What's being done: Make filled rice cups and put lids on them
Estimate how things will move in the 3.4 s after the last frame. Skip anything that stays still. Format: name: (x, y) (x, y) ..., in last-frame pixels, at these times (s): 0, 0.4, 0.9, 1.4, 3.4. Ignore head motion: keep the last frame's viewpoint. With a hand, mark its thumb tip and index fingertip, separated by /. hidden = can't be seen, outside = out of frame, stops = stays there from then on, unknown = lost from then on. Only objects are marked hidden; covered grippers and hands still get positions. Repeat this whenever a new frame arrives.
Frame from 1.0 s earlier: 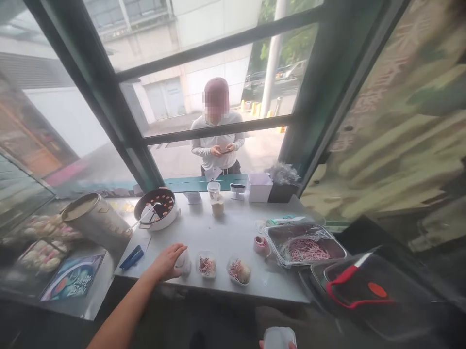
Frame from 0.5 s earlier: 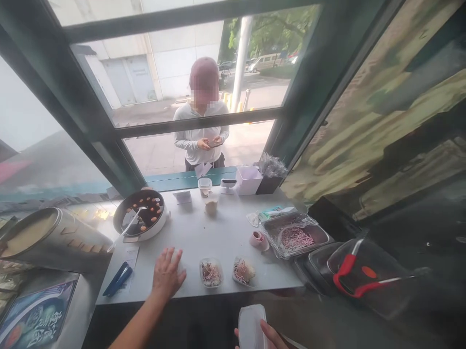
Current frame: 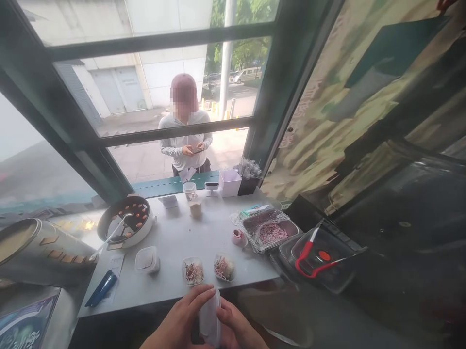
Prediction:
translucent plastic lid: (208, 316) (210, 326) (200, 272) hidden (173, 251)
translucent plastic lid: hidden (228, 329) (251, 315) (247, 305) hidden
left hand: outside/(216, 293) outside/(210, 295) (197, 285)/(201, 258) (198, 273)/(198, 255) (203, 257)/(202, 233)

